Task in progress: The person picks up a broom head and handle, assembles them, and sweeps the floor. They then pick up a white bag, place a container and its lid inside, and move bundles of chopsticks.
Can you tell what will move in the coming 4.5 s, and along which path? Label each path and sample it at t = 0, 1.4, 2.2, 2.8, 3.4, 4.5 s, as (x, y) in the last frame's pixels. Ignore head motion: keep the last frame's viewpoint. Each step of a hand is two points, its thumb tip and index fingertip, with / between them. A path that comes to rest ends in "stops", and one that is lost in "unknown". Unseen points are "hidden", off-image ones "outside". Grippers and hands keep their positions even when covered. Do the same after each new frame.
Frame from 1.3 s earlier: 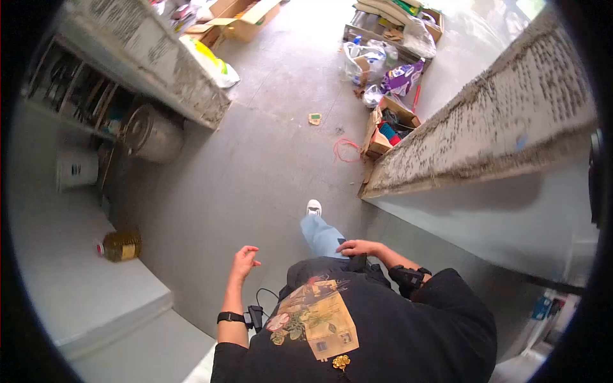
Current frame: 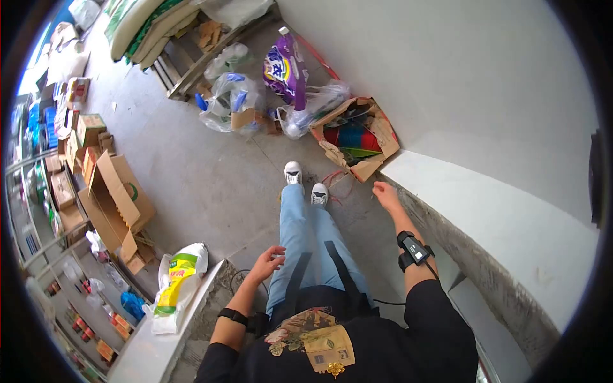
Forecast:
green broom head with red and blue bristles: (352, 140) (358, 136) (371, 164) (307, 172) (272, 155) (239, 133)
left hand: (284, 258)/(286, 250) (266, 209)/(271, 211) (273, 195)/(277, 192) (281, 164)/(287, 170) (262, 162)/(260, 157) (222, 149)/(219, 141)
right hand: (374, 188)/(376, 183) (369, 139)/(372, 139) (390, 164)/(391, 166) (332, 179)/(331, 182) (339, 173)/(336, 173) (345, 93)/(343, 93)

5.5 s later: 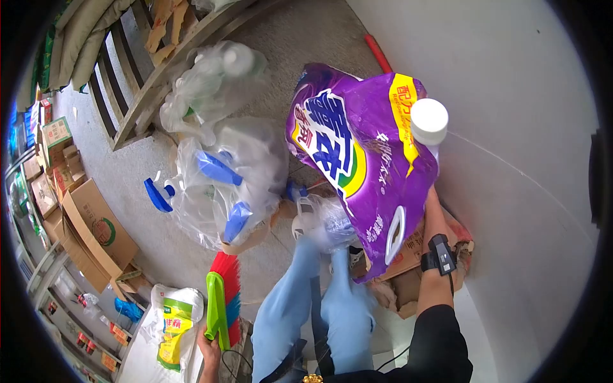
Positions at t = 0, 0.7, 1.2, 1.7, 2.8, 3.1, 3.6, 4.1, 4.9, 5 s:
green broom head with red and blue bristles: (223, 302) (221, 296) (220, 316) (193, 362) outside outside outside outside outside hidden
long red broom handle: (380, 57) (362, 64) (516, 171) hidden (515, 362) (497, 364) hidden outside (161, 276) (161, 278)
clear plastic wrapper: hidden hidden (480, 194) hidden hidden hidden hidden hidden (140, 334) (138, 333)
left hand: (218, 333)/(212, 325) (216, 325)/(209, 316) (210, 349)/(204, 340) outside/(186, 378) outside outside outside outside outside outside
right hand: (419, 165)/(424, 157) (411, 170)/(420, 166) (471, 209)/(475, 207) unknown

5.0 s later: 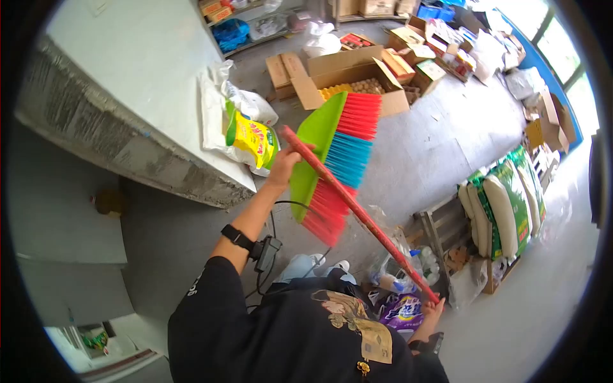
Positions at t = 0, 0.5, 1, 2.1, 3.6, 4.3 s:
green broom head with red and blue bristles: (334, 161) (356, 164) (387, 175) (404, 184) (386, 223) (384, 245)
long red broom handle: (362, 216) (350, 191) (358, 194) (383, 204) (437, 186) (436, 190)
clear plastic wrapper: (378, 226) (382, 204) (380, 219) (409, 203) (455, 175) (439, 193)
left hand: (300, 156)/(308, 148) (312, 148)/(319, 161) (360, 177)/(347, 187) (379, 212)/(372, 208) (369, 220)/(366, 212) (372, 230)/(367, 223)
right hand: (446, 297)/(438, 293) (437, 248)/(429, 251) (371, 205)/(373, 198) (389, 217)/(383, 218) (415, 195)/(416, 189) (422, 210)/(419, 212)

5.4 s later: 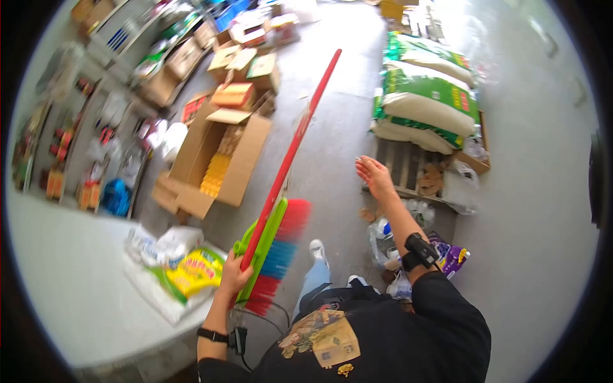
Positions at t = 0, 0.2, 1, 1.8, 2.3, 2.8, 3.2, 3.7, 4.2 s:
green broom head with red and blue bristles: (271, 252) (276, 219) (364, 21) (439, 69) (445, 48) stops
long red broom handle: (291, 153) (339, 152) (439, 148) (442, 130) (447, 50) (458, 54) (458, 44) (460, 41) (460, 24)
clear plastic wrapper: (302, 126) (361, 122) (489, 174) (446, 151) (465, 77) (457, 53) (450, 42) (459, 40) (443, 23)
left hand: (252, 267)/(250, 258) (250, 233)/(250, 223) (347, 21)/(353, 18) (425, 65)/(427, 66) (436, 34)/(439, 31) (447, 49)/(452, 46) (449, 38)/(448, 41) (451, 35)/(455, 43) (466, 15)/(471, 16)
right hand: (366, 159)/(361, 157) (387, 124)/(377, 129) (504, 188)/(497, 179) (447, 158)/(444, 147) (479, 85)/(471, 82) (472, 57)/(465, 58) (472, 51)/(472, 57) (462, 42)/(462, 43) (455, 35)/(455, 38)

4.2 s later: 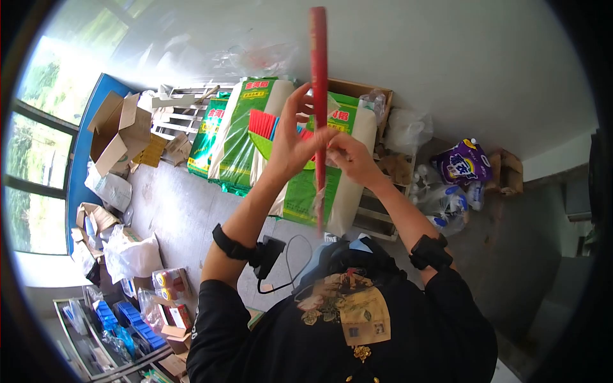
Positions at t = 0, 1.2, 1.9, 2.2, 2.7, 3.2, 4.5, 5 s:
long red broom handle: (321, 134) (289, 161) (296, 172) (292, 173) (246, 150) (252, 163) (291, 140) (299, 142)
clear plastic wrapper: (321, 182) (295, 143) (286, 180) (305, 182) (376, 180) (336, 156) (332, 139) (325, 134)
left hand: (329, 117)/(316, 94) (255, 115)/(259, 129) (261, 128)/(264, 139) (257, 138)/(261, 148) (165, 144)/(167, 150) (190, 123)/(199, 142) (298, 118)/(288, 125) (309, 119)/(305, 134)
right hand: (330, 151)/(334, 151) (311, 178)/(316, 175) (321, 195)/(318, 192) (324, 198)/(325, 197) (383, 198)/(384, 195) (341, 182)/(347, 160) (325, 166)/(330, 149) (327, 157)/(329, 154)

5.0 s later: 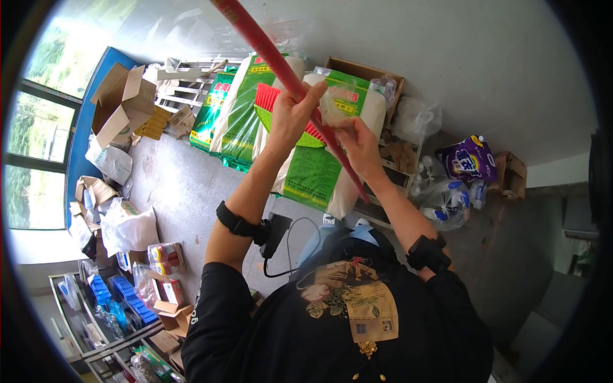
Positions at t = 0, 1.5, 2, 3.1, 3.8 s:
long red broom handle: (309, 111) (296, 128) (304, 125) (253, 126) (235, 135)
clear plastic wrapper: (337, 106) (332, 124) (341, 127) (396, 155) (468, 190)
left hand: (323, 87)/(317, 103) (270, 97)/(270, 115) (280, 89)/(279, 108) (163, 119)/(172, 127) (126, 151)/(143, 154)
right hand: (338, 131)/(339, 128) (330, 137)/(336, 136) (345, 132)/(342, 131) (416, 156)/(411, 158) (479, 184)/(475, 184)

